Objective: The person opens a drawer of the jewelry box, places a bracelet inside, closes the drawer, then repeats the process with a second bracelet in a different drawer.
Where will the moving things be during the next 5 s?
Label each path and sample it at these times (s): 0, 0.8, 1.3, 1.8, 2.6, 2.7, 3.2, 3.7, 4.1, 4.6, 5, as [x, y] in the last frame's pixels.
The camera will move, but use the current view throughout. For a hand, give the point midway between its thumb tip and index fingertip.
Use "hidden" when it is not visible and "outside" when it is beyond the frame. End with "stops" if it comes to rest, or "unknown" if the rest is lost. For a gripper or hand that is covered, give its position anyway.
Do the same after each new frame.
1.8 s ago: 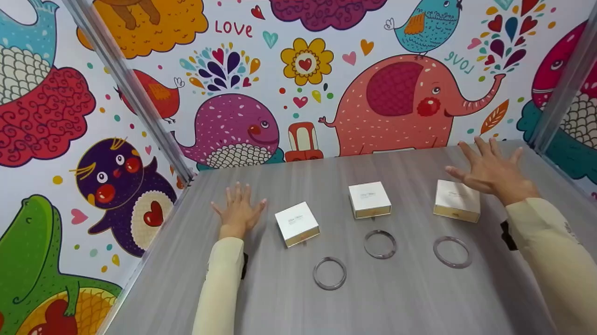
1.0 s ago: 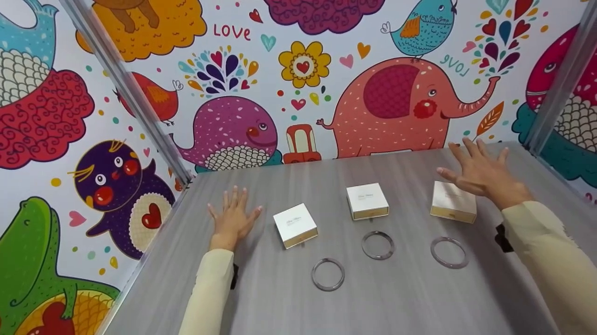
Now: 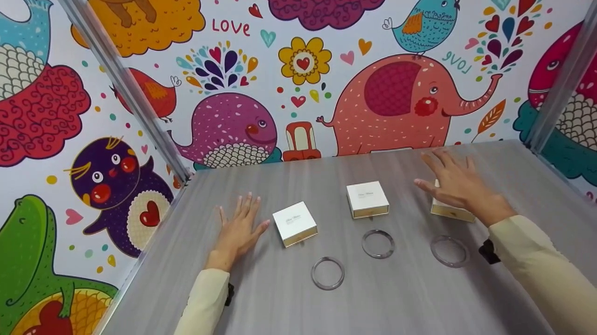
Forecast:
right hand: [418, 173] [388, 193] [368, 202] [343, 209] [320, 227] [318, 228] [311, 236] [305, 242] stops

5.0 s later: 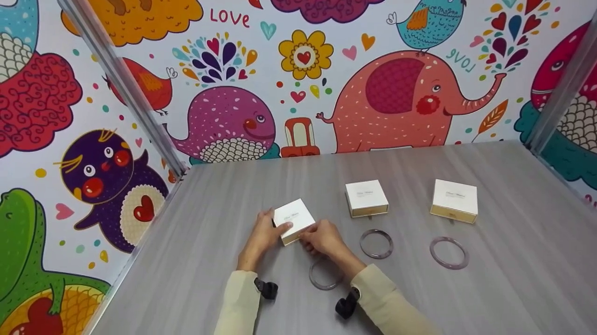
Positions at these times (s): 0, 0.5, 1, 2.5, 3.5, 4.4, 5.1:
right hand: [301, 243] [301, 243] [302, 245] [307, 251] [309, 256] [313, 261] [315, 263]

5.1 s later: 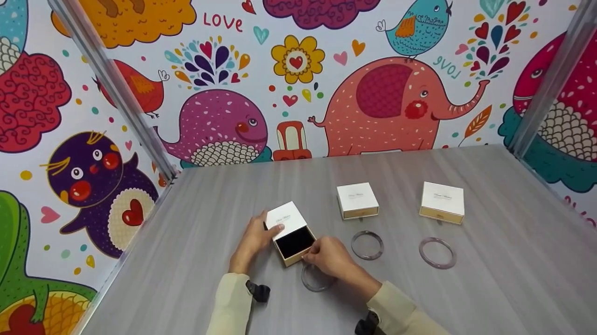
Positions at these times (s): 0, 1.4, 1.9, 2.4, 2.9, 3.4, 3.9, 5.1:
translucent gray bangle bracelet: [318, 275] [318, 275] [318, 275] [318, 275] [318, 277] [321, 273] [321, 275] [314, 262]
right hand: [307, 265] [310, 270] [317, 269] [323, 272] [325, 271] [328, 267] [329, 267] [324, 255]

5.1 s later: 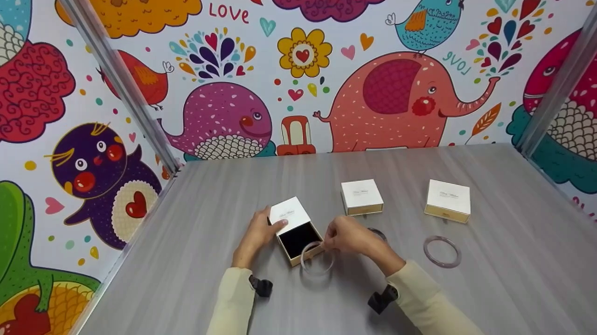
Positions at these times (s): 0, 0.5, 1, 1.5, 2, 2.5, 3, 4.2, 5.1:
translucent gray bangle bracelet: [317, 258] [310, 248] [306, 243] [302, 240] stops
right hand: [327, 251] [321, 244] [319, 239] [319, 238] [316, 238] [313, 239] [312, 239] [312, 239] [316, 254]

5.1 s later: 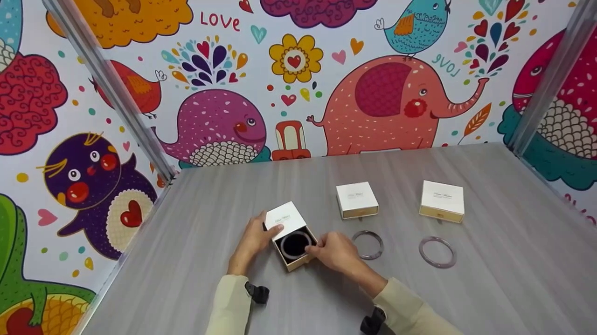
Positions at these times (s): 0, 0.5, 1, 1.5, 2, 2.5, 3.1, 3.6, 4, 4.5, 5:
right hand: [312, 258] [309, 269] [306, 270] [306, 273] [306, 273] [302, 269] [299, 264] [299, 262] [298, 260] stops

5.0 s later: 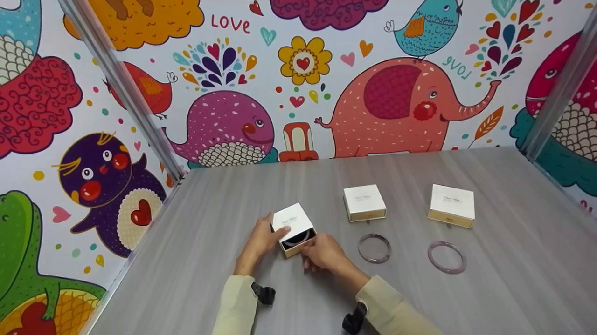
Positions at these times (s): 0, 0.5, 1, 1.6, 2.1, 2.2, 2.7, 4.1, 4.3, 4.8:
left hand: [278, 224] [279, 224] [279, 223] [279, 224] [279, 224] [279, 224] [279, 224] [297, 225] [304, 221] [320, 211]
right hand: [302, 259] [301, 256] [298, 254] [298, 250] [298, 249] [298, 249] [299, 250] [310, 244] [320, 240] [347, 226]

